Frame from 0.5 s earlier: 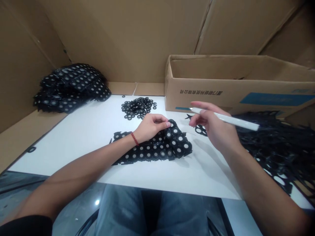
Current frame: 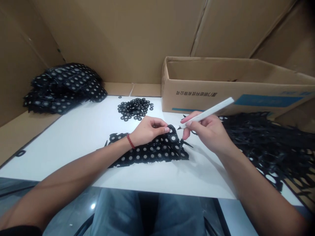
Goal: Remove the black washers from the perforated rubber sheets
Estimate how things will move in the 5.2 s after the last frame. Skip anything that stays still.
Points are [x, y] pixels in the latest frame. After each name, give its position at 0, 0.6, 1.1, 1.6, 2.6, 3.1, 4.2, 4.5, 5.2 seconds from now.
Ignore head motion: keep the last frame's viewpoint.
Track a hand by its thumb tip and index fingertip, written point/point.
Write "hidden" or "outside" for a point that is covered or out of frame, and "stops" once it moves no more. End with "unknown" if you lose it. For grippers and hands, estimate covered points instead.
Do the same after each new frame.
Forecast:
white pen-shaped tool: [206, 114] [205, 117] [198, 119] [201, 119] [202, 123] [191, 131] [146, 133] stops
black perforated rubber sheet: [149, 148] [149, 149] [148, 148] [147, 148] [147, 148] [152, 147] [147, 141] [144, 141] [144, 140]
left hand: [172, 130]/[169, 132] [172, 131]/[168, 131] [172, 128]/[167, 129] [170, 126]/[166, 127] [172, 129]/[168, 128] [172, 129]/[173, 119] [119, 143]/[128, 135] [120, 143]/[129, 134] [122, 142]/[130, 132]
right hand: [186, 124]/[182, 124] [184, 127]/[179, 127] [180, 125]/[177, 126] [180, 123]/[176, 125] [179, 129]/[175, 129] [176, 127]/[178, 127] [130, 138]/[134, 136] [131, 137]/[134, 139] [130, 137]/[133, 140]

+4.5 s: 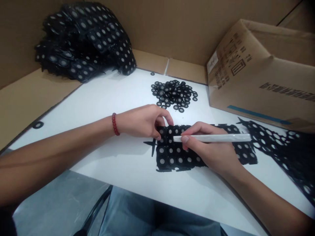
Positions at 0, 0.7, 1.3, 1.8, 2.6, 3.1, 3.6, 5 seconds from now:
white pen-shaped tool: [211, 138] [213, 141] [216, 147] [222, 138] [222, 140] [224, 150] [234, 139] [239, 140]
left hand: [161, 139]/[174, 130] [165, 139]/[176, 126] [166, 140]/[177, 127] [167, 136]/[179, 123] [173, 138]/[178, 125] [176, 136]/[174, 120] [182, 134]/[183, 117] [191, 138]/[188, 118]
right hand: [181, 136]/[185, 139] [181, 135]/[185, 142] [183, 137]/[187, 146] [191, 130]/[195, 140] [189, 136]/[192, 141] [189, 139]/[193, 148] [203, 131]/[208, 141] [209, 132]/[213, 144]

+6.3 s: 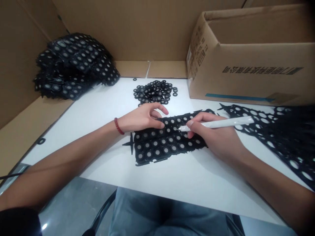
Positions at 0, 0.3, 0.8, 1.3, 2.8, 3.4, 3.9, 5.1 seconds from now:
white pen-shaped tool: [215, 124] [212, 126] [209, 125] [206, 130] [212, 125] [221, 117] [224, 118] [234, 116]
left hand: [167, 129]/[168, 117] [170, 131]/[172, 117] [169, 133]/[168, 119] [170, 133]/[165, 120] [175, 130]/[172, 117] [179, 125]/[177, 113] [179, 125]/[179, 112] [186, 125]/[187, 109]
right hand: [187, 122]/[191, 131] [185, 124]/[187, 132] [182, 123]/[184, 129] [180, 129]/[180, 137] [187, 124]/[188, 131] [196, 116]/[202, 125] [198, 117]/[200, 125] [207, 114]/[212, 124]

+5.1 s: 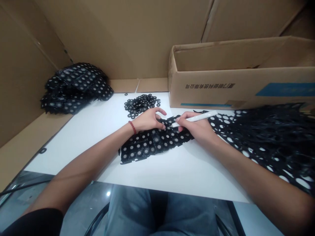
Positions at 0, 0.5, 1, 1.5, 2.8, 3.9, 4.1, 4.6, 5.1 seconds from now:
white pen-shaped tool: [194, 119] [191, 120] [187, 124] [194, 117] [192, 121] [195, 116] [194, 117] [191, 122] [198, 117]
left hand: [164, 129]/[166, 117] [164, 128]/[164, 118] [164, 127]/[160, 117] [168, 128]/[168, 115] [167, 127]/[163, 116] [168, 126]/[167, 117] [168, 127]/[168, 119] [167, 125]/[163, 117] [170, 125]/[168, 115]
right hand: [176, 120]/[181, 127] [174, 120]/[176, 125] [170, 126]/[172, 131] [177, 117]/[182, 124] [174, 122]/[177, 127] [178, 117]/[182, 122] [177, 117]/[181, 123] [173, 123]/[175, 128] [182, 117]/[185, 121]

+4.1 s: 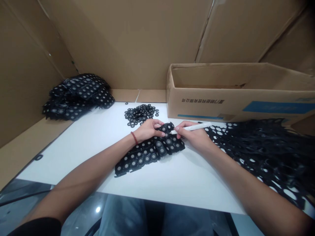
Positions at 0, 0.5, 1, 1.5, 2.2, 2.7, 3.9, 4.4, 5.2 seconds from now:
white pen-shaped tool: [190, 128] [188, 133] [195, 129] [196, 130] [193, 134] [201, 128] [204, 132] [215, 125] [210, 125]
black perforated rubber sheet: [151, 151] [151, 150] [150, 150] [150, 151] [148, 154] [149, 153] [150, 152] [150, 152] [164, 138]
left hand: [166, 137]/[167, 129] [166, 135]/[162, 127] [169, 134]/[167, 125] [167, 135]/[167, 127] [168, 136]/[167, 127] [167, 136]/[169, 125] [172, 131]/[170, 133] [172, 131]/[170, 133] [135, 140]/[134, 138]
right hand: [175, 128]/[179, 133] [171, 133]/[173, 137] [179, 128]/[182, 131] [179, 129]/[181, 134] [175, 133]/[177, 140] [185, 123]/[185, 127] [182, 128]/[184, 134] [195, 117]/[189, 120] unknown

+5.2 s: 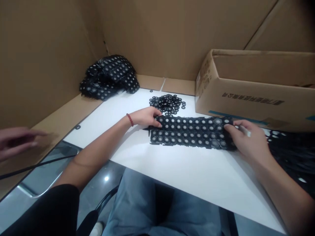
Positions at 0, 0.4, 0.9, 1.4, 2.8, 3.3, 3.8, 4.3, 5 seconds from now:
white pen-shaped tool: [255, 127] [251, 127] [186, 132] [192, 132] hidden [193, 133] [194, 133] [193, 133] [201, 133]
black perforated rubber sheet: [193, 132] [194, 133] [188, 135] [190, 137] [187, 135] [188, 133] [190, 132] stops
left hand: [161, 128]/[159, 125] [155, 132]/[162, 125] [154, 134]/[155, 125] [157, 133]/[153, 123] [163, 130]/[158, 124] [163, 132]/[162, 125] [166, 131]/[163, 123] [166, 131]/[162, 123] [169, 133]/[167, 121]

